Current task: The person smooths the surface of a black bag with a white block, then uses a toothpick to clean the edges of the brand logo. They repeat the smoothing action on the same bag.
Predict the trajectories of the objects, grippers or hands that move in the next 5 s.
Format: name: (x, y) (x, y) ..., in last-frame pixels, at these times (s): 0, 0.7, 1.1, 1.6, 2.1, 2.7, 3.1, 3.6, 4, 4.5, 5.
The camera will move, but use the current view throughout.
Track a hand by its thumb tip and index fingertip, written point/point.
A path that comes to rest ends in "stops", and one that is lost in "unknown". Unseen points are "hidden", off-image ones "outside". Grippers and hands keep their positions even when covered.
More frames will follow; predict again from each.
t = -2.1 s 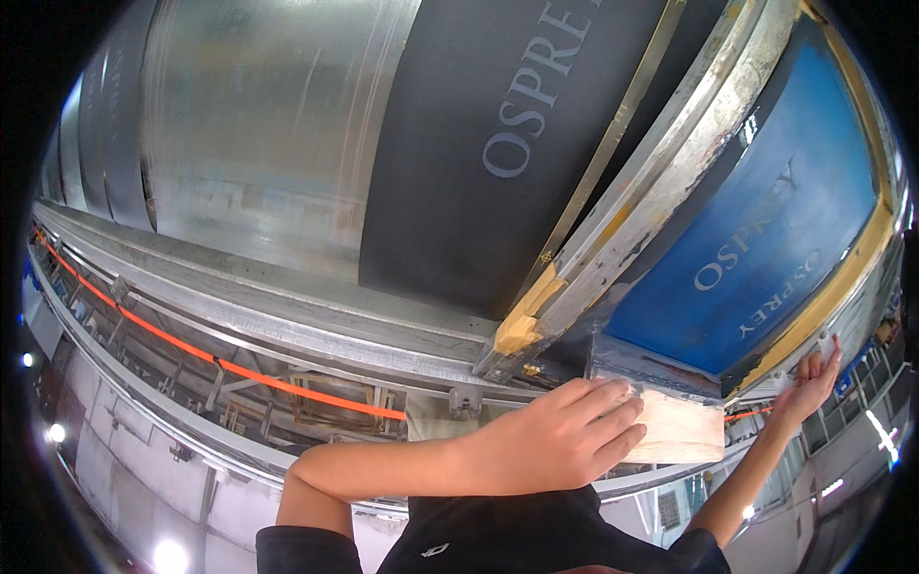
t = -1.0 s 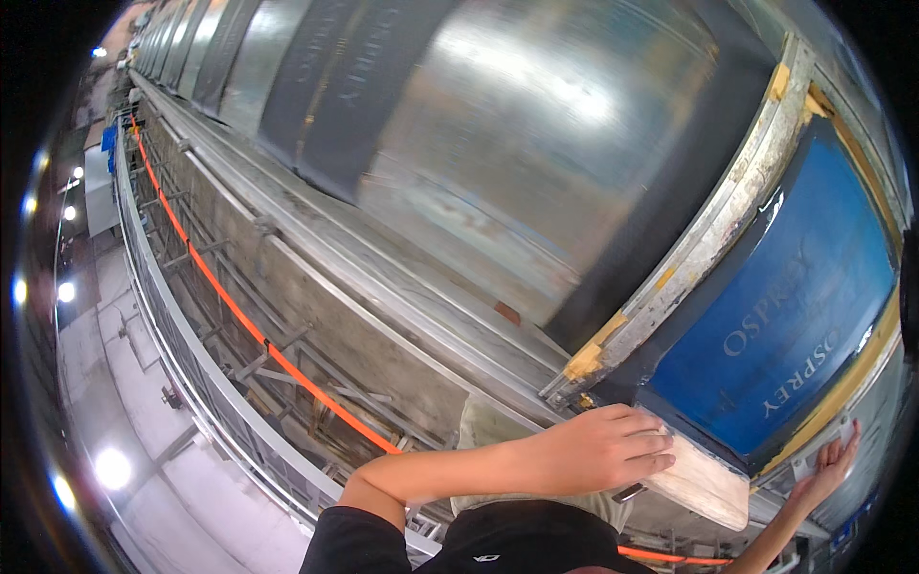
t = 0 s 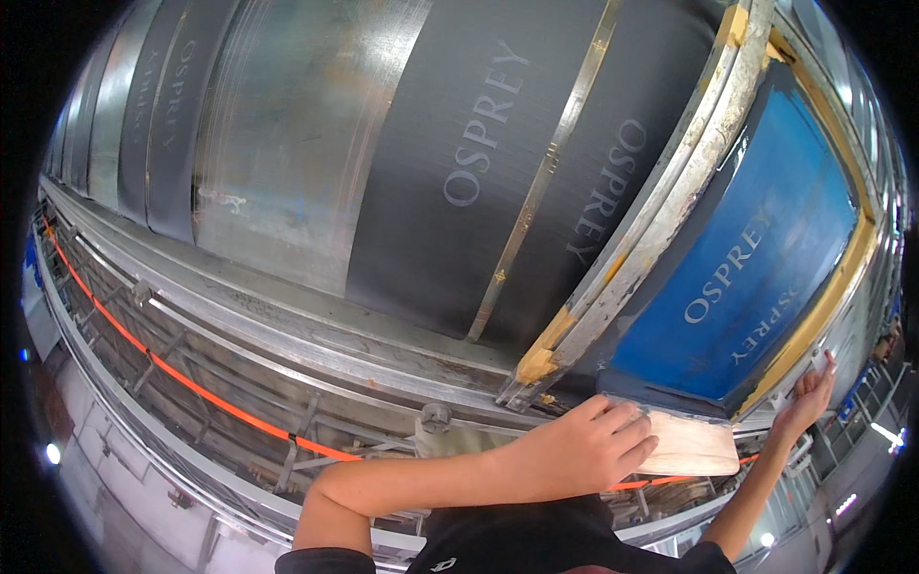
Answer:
blue mesh screen printing frame: (740, 251) (724, 262) (744, 265) (739, 272) (736, 264) (738, 275) (734, 282) (726, 278) (731, 265) (739, 268) (748, 272)
left hand: (621, 461)/(645, 436) (618, 460)/(646, 431) (618, 466)/(651, 439) (611, 468)/(640, 443) (615, 469)/(644, 442) (610, 468)/(640, 441) (613, 472)/(641, 444) (615, 474)/(642, 448) (609, 472)/(641, 446) (612, 463)/(648, 434) (618, 479)/(650, 448)
right hand: (831, 367)/(827, 350) (832, 374)/(830, 354) (838, 389)/(835, 370) (833, 380)/(827, 363) (834, 373)/(827, 356) (831, 382)/(826, 367) (831, 378)/(827, 364) (830, 379)/(826, 362) (828, 377)/(825, 361) (831, 378)/(829, 365) (833, 382)/(828, 369)

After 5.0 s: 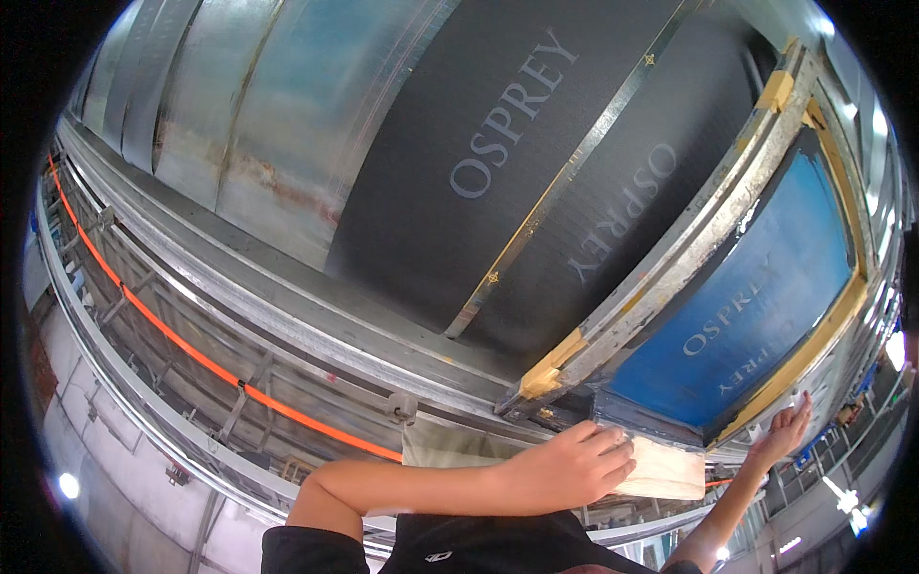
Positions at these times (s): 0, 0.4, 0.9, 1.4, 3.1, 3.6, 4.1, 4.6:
blue mesh screen printing frame: (740, 294) (738, 284) (744, 296) (723, 318) (742, 329) (729, 319) (737, 321) (737, 331)
wooden squeegee block: (649, 462) (653, 461) (652, 460) (651, 464) (657, 462) (666, 472) (670, 486) (672, 486)
left hand: (605, 481)/(630, 458) (605, 477)/(631, 455) (605, 481)/(629, 458) (600, 481)/(629, 458) (610, 476)/(635, 453) (613, 469)/(649, 449) (610, 478)/(652, 459) (612, 486)/(652, 466)
right hand: (808, 404)/(805, 390) (810, 397)/(808, 381) (812, 404)/(810, 388) (801, 413)/(796, 398) (801, 436)/(799, 423) (796, 439)/(796, 423) (802, 453)/(803, 437) (790, 462)/(790, 445)

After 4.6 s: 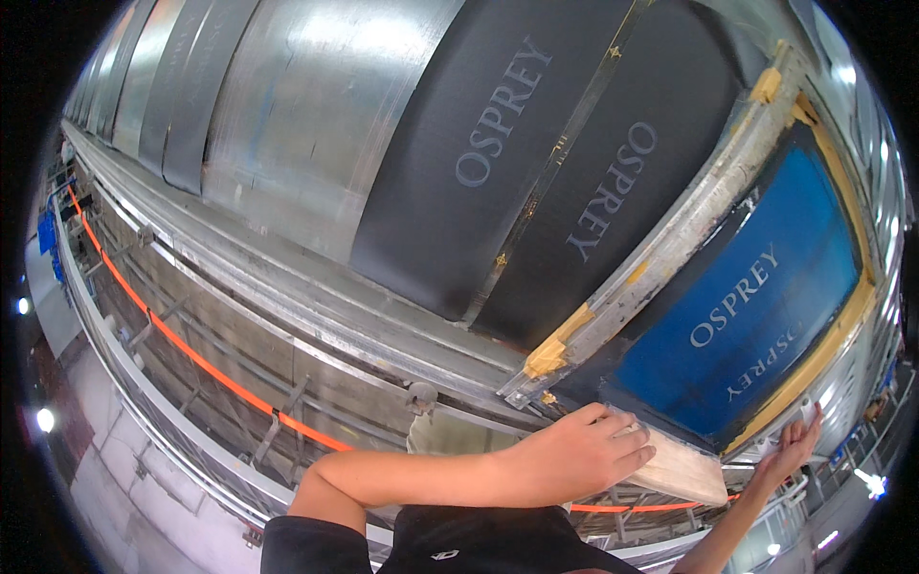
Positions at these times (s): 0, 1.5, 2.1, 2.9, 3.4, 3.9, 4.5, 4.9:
left hand: (612, 466)/(647, 445) (614, 472)/(648, 445) (610, 471)/(645, 442) (612, 471)/(646, 442) (613, 468)/(645, 441) (613, 475)/(643, 446) (611, 477)/(645, 450) (622, 483)/(657, 450)
right hand: (819, 418)/(819, 400) (812, 408)/(807, 392) (813, 412)/(811, 393) (799, 428)/(795, 412) (797, 429)/(791, 410) (794, 436)/(788, 422) (806, 435)/(799, 418) (804, 416)/(798, 398)

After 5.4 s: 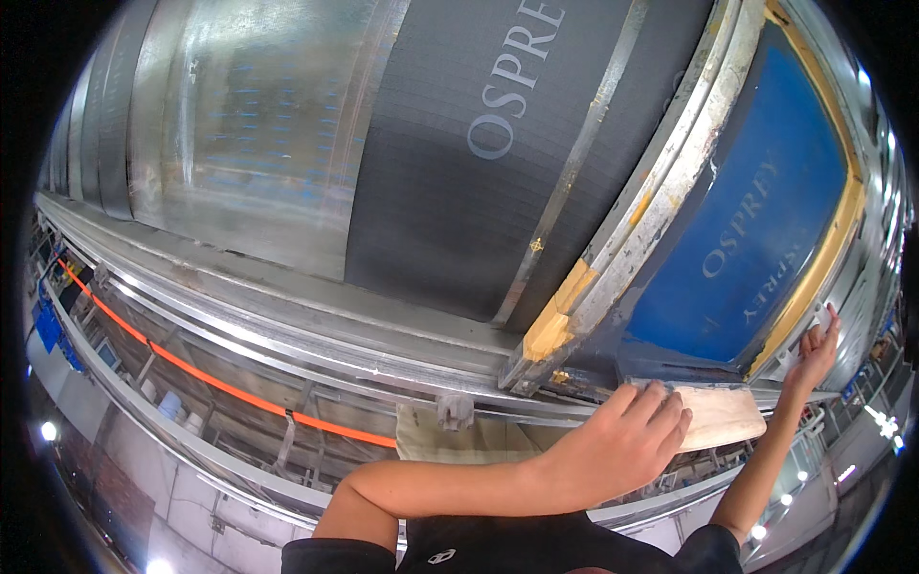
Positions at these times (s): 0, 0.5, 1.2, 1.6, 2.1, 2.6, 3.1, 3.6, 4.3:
blue mesh screen printing frame: (744, 222) (740, 240) (752, 264) (752, 264) (752, 264) (752, 264) (749, 271) (728, 274) (721, 262)
wooden squeegee block: (694, 416) (702, 415) (668, 290) (626, 251) (707, 81) (733, 243) (681, 269) (679, 267) (622, 235)
toothpick: hidden hidden hidden hidden hidden (829, 346) (796, 340) hidden hidden
left hand: (658, 445)/(678, 410) (651, 438)/(677, 410) (568, 364)/(548, 331) (530, 285)/(520, 262) (649, 69)/(616, 47) (635, 242)/(602, 185) (576, 309)/(555, 261) (588, 314)/(569, 269) (543, 259)/(533, 219)
right hand: (838, 321)/(828, 304) (818, 316)/(810, 300) (842, 198)/(837, 193) (841, 177)/(835, 176) (872, 202)/(866, 193) (840, 348)/(838, 335) (811, 334)/(799, 327) (811, 327)/(798, 330) (807, 363)/(808, 349)

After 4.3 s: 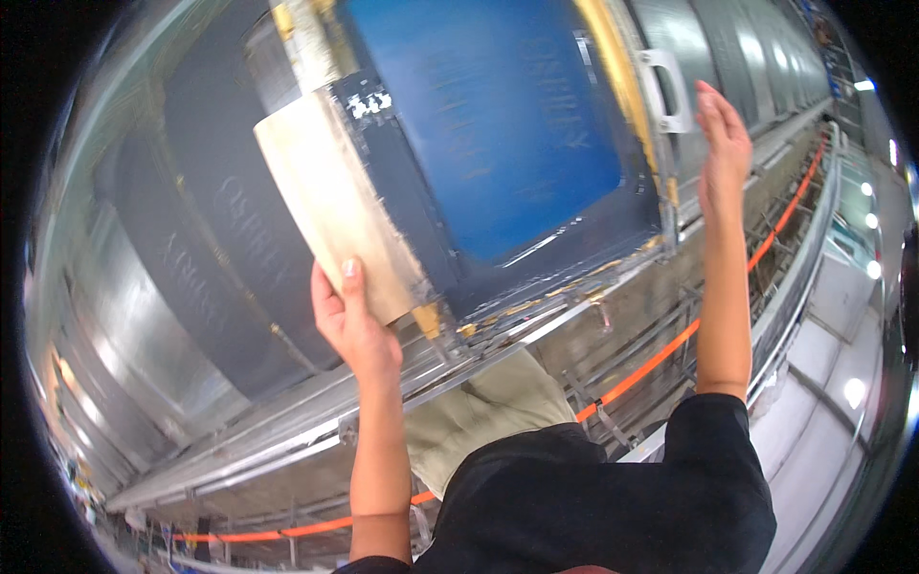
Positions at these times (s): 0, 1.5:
left hand: (350, 262)/(335, 240) (251, 339)/(208, 332)
right hand: (703, 97)/(695, 86) (435, 241)/(422, 230)

